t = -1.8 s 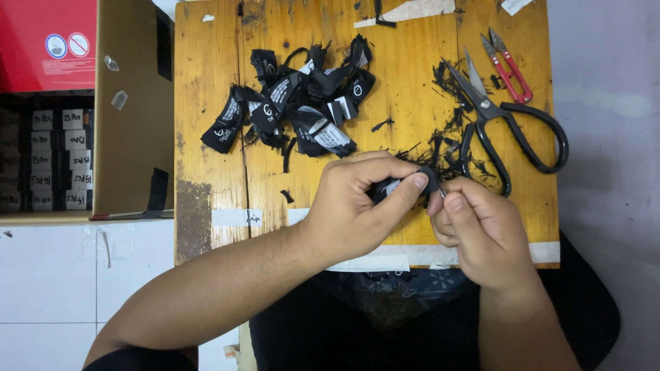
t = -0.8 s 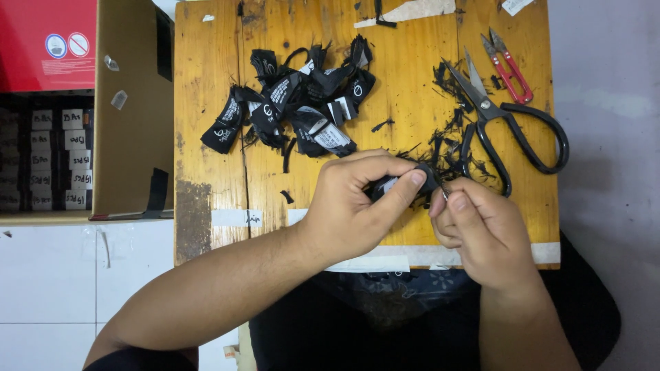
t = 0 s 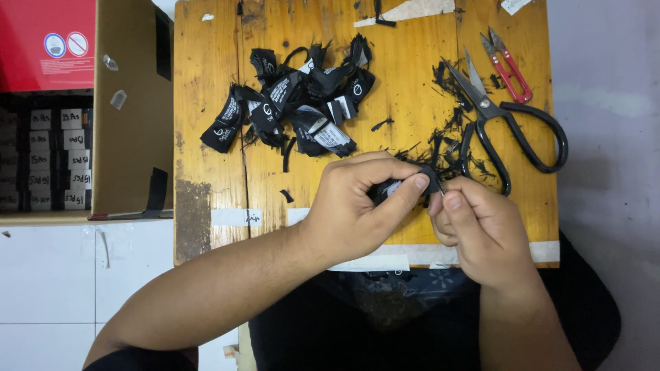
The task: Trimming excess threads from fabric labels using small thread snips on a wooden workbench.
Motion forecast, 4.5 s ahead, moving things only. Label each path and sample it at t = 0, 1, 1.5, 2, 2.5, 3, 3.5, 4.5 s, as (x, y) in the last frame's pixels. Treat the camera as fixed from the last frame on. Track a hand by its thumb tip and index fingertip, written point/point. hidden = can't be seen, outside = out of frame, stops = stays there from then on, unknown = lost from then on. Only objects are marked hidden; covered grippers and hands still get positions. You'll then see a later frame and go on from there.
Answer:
black fabric label bunch: (402, 182) (413, 197) (425, 193) (422, 191) (421, 189) (417, 191) (418, 198) (395, 171)
black thread snips: (441, 192) (485, 185) (494, 193) (498, 186) (499, 186) (489, 205) (495, 211) (446, 189)
left hand: (420, 174)/(426, 182) (436, 196)/(446, 200) (432, 201)/(400, 213) (437, 194)/(442, 173) (436, 193)/(444, 175) (432, 194)/(440, 175) (430, 204)/(436, 190) (410, 167)/(422, 171)
right hand: (453, 192)/(425, 216) (449, 193)/(445, 180) (451, 191)/(450, 184) (464, 189)/(457, 183) (456, 188)/(460, 173) (438, 200)/(451, 183) (441, 202)/(451, 191) (459, 195)/(422, 199)

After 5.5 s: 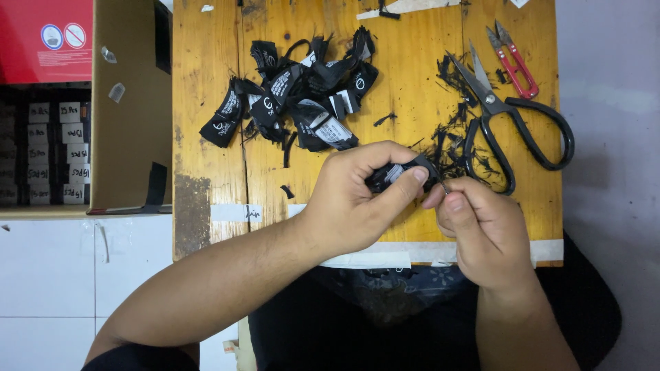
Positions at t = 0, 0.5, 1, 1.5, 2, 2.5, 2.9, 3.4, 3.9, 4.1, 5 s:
right hand: (453, 196)/(425, 205) (454, 195)/(426, 205) (454, 193)/(427, 206) (457, 192)/(427, 210) (465, 191)/(434, 215) (464, 193)/(432, 219) (455, 193)/(427, 211) (451, 194)/(426, 209) (452, 193)/(424, 209) (453, 194)/(425, 211) (459, 194)/(427, 215)

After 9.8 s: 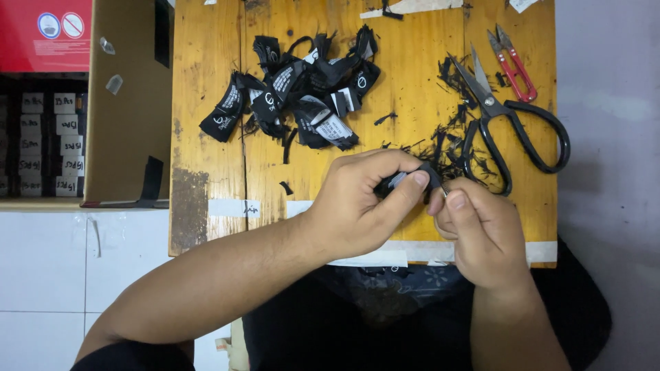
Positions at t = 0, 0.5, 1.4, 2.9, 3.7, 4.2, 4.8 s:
black fabric label bunch: (405, 177) (407, 181) (410, 183) (406, 175) (428, 190) (424, 182) (424, 185)
black thread snips: (443, 192) (444, 192) (444, 193) (467, 188) (493, 201) (501, 198) (506, 203)
left hand: (423, 170)/(431, 185) (423, 172)/(431, 187) (425, 176)/(437, 189) (417, 171)/(432, 168) (438, 199)/(428, 180) (433, 184)/(434, 171) (438, 193)/(439, 167)
right hand: (456, 193)/(426, 214) (457, 193)/(426, 215) (457, 194)/(429, 221) (476, 190)/(440, 196) (456, 198)/(454, 199) (455, 194)/(460, 196) (453, 195)/(462, 199)

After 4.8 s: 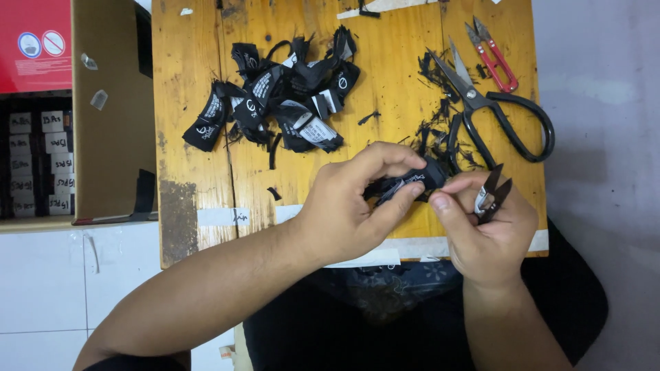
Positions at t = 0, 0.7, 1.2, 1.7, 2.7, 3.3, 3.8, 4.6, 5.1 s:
black fabric label bunch: (407, 182) (405, 183) (405, 187) (400, 174) (389, 169) stops
black thread snips: (490, 196) (475, 200) (476, 195) (471, 195) (437, 183) stops
left hand: (419, 190)/(418, 164) (419, 189)/(422, 166) (418, 192)/(415, 185) (413, 176)/(418, 171) (406, 168)/(409, 158) (405, 168)/(408, 161) (402, 167)/(406, 162) (403, 167)/(407, 166) (403, 168)/(407, 167)
right hand: (438, 191)/(446, 194) (427, 194)/(437, 187) (434, 191)/(438, 185) (435, 195)/(427, 184) (444, 192)/(417, 197) (444, 189)/(417, 199) (449, 188)/(429, 214) (446, 189)/(420, 206) (448, 190)/(421, 207)

